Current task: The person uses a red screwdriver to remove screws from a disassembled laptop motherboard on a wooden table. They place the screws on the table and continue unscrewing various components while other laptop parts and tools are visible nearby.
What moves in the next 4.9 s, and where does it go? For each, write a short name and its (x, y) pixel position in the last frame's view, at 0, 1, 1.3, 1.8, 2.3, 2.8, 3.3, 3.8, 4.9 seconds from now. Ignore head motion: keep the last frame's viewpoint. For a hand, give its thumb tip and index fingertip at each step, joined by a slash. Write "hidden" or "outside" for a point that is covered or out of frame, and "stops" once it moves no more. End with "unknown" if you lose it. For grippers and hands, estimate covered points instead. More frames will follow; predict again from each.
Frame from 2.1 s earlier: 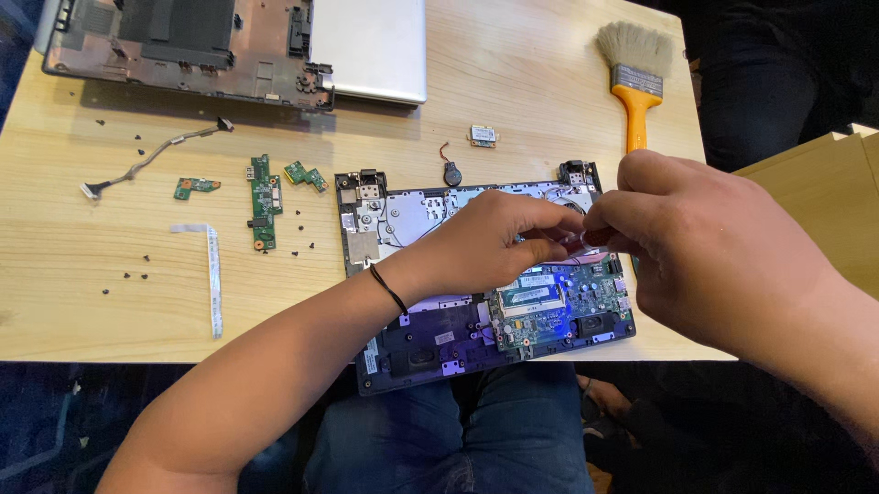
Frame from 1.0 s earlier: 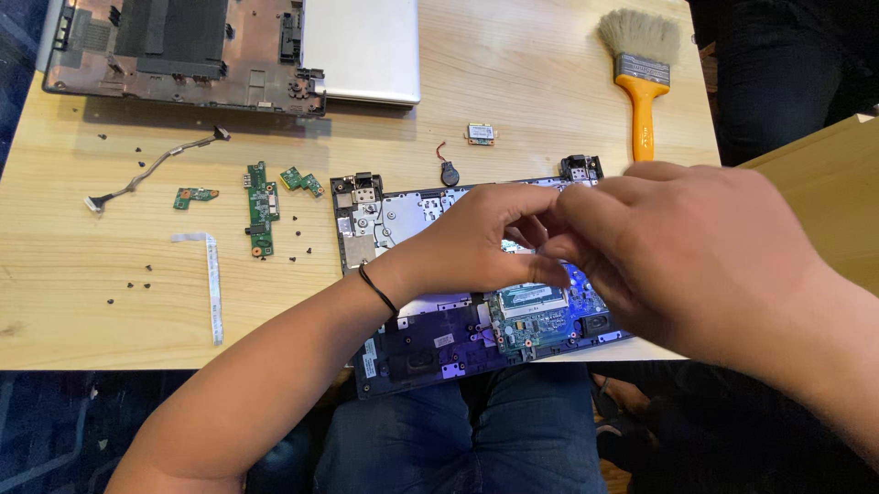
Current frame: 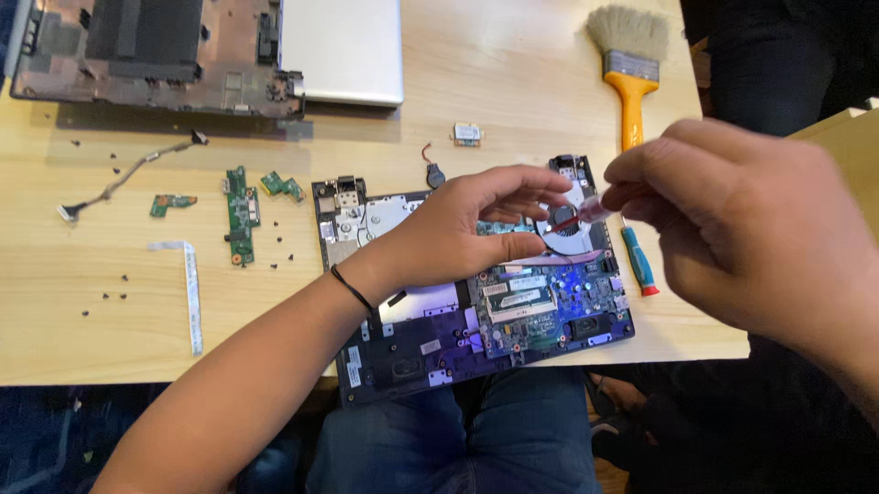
red screwdriver: (593, 210) (594, 224) (573, 226) (566, 219) (573, 207) (574, 209) (569, 216) (605, 232) hidden
left hand: (544, 250)/(569, 185) (541, 233)/(569, 201) (554, 212)/(588, 205) (571, 252)/(586, 228) (579, 249)/(588, 220) (589, 250)/(593, 224) (558, 222)/(602, 217) (591, 246)/(616, 233) (548, 260)/(594, 255)
right hand: (654, 199)/(617, 183) (618, 211)/(656, 212) (627, 238)/(615, 210) (573, 251)/(599, 208) (589, 236)/(608, 199) (586, 226)/(624, 209) (577, 228)/(611, 209) (695, 241)/(613, 218) (620, 279)/(557, 258)

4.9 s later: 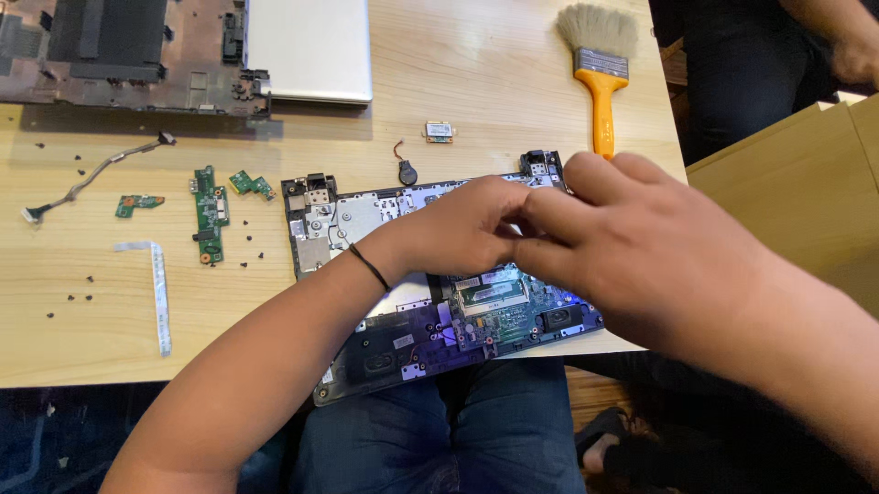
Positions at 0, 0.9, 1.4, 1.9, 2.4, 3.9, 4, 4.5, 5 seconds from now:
left hand: (518, 252)/(560, 246) (559, 259)/(584, 245) (559, 270)/(561, 256) (551, 251)/(564, 249) (559, 249)/(559, 247) (482, 182)/(491, 167) (477, 187)/(485, 171) (479, 186)/(479, 168) (490, 181)/(495, 167)
right hand: (583, 268)/(521, 249) (612, 249)/(548, 224) (552, 228)/(538, 215) (589, 244)/(561, 236) (618, 254)/(557, 232) (583, 220)/(579, 210) (584, 216)/(579, 197) (569, 206)/(570, 186) (564, 194)/(564, 165)

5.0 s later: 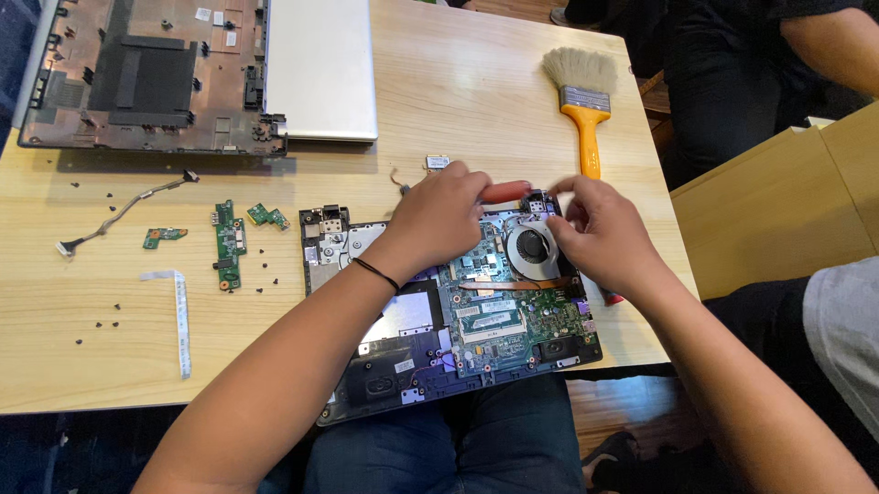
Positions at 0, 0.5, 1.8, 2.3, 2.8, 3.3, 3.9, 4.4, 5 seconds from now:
red screwdriver: (492, 193) (608, 185) (611, 168) (617, 172) (622, 186) (603, 183) (618, 179) (609, 175) (574, 191)
left hand: (483, 210)/(486, 197) (491, 210)/(499, 194) (483, 224)/(484, 216) stops
right hand: (551, 219)/(551, 193) (631, 166)/(629, 173) (632, 115)/(638, 152) (642, 123)/(644, 165) (642, 147)/(644, 179) (621, 160)/(637, 166) (645, 134)/(659, 170) (640, 122)/(647, 152) (573, 176)/(616, 175)

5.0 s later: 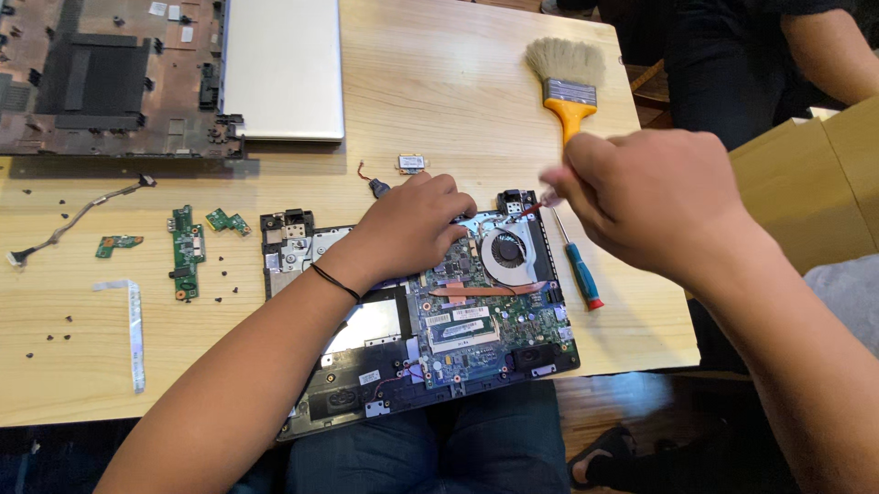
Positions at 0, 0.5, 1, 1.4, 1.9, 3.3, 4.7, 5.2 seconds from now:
red screwdriver: (552, 198) (555, 189) (534, 198) (533, 200) (540, 199) (617, 175) (616, 185) (592, 157)
left hand: (462, 234)/(465, 220) (513, 211)/(527, 188) (553, 219)/(551, 199) (541, 215)/(540, 208) (535, 207)/(543, 205) (513, 175)/(532, 167) (122, 211)/(141, 201) (418, 221)/(434, 199)
right hand: (550, 182)/(596, 181) (608, 195)/(549, 174) (562, 195)/(577, 190) (560, 203)/(571, 188) (588, 202)/(549, 181) (672, 194)/(625, 170) (655, 165)/(638, 182) (590, 134)/(629, 99)

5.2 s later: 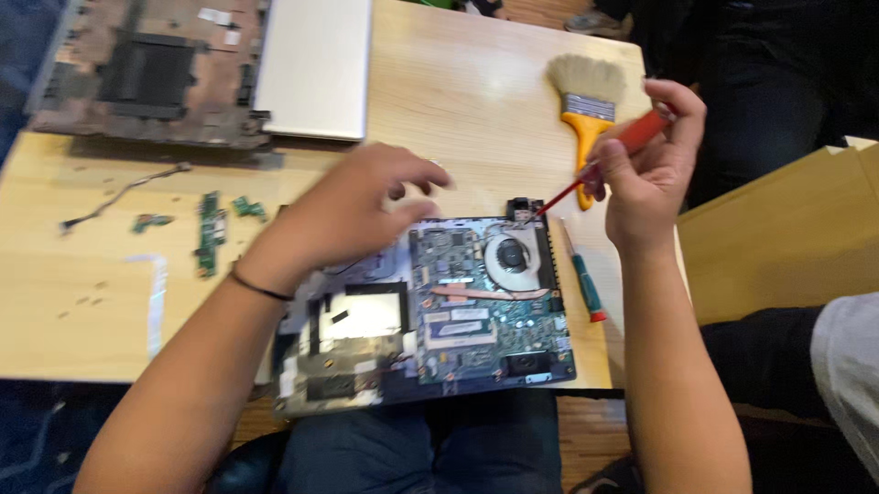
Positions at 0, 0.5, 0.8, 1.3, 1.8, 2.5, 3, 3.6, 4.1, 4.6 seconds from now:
red screwdriver: (611, 155) (610, 146) (611, 148) (598, 165) (565, 186) (567, 177) (575, 177) (564, 193) (551, 188) (568, 186)
left hand: (430, 207)/(448, 187) (495, 247)/(510, 218) (494, 246)/(507, 219) (491, 240)/(505, 219) (490, 237)/(502, 221) (553, 194)/(572, 192) (563, 202)/(571, 190) (573, 210)/(572, 190) (562, 202)/(550, 191) (562, 202)/(573, 187)
right hand: (610, 130)/(654, 96) (598, 141)/(643, 105) (601, 140)/(649, 107) (591, 164)/(633, 133) (585, 173)/(604, 174) (622, 193)/(573, 165) (588, 195)/(578, 169) (564, 195)/(607, 190) (557, 177)/(588, 177) (596, 183)/(599, 179)

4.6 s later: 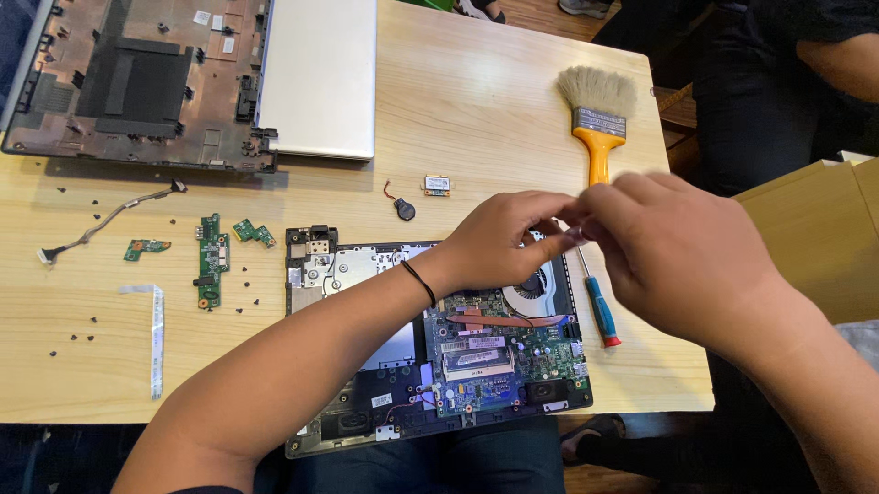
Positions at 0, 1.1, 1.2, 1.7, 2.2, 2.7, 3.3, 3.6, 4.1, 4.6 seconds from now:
red screwdriver: (577, 231) (642, 202) (680, 204) (632, 319) (627, 331) (633, 321) (617, 302) (612, 311) (618, 312) (655, 340)
left hand: (571, 245)/(582, 231) (538, 220)/(547, 225) (527, 206)/(543, 211) (211, 209)/(207, 207) (123, 222)/(140, 210) (490, 314)/(503, 290) (496, 310)/(506, 301) (503, 320)/(505, 317) (509, 331)/(507, 311) (524, 328)/(524, 330)
right hand: (606, 230)/(608, 225) (682, 193)/(677, 191) (716, 202)/(727, 188) (664, 321)/(691, 304) (670, 316)/(691, 304) (651, 312)/(707, 290) (628, 302)/(680, 272) (627, 309)/(681, 285) (637, 307)/(690, 294) (685, 340)/(727, 333)

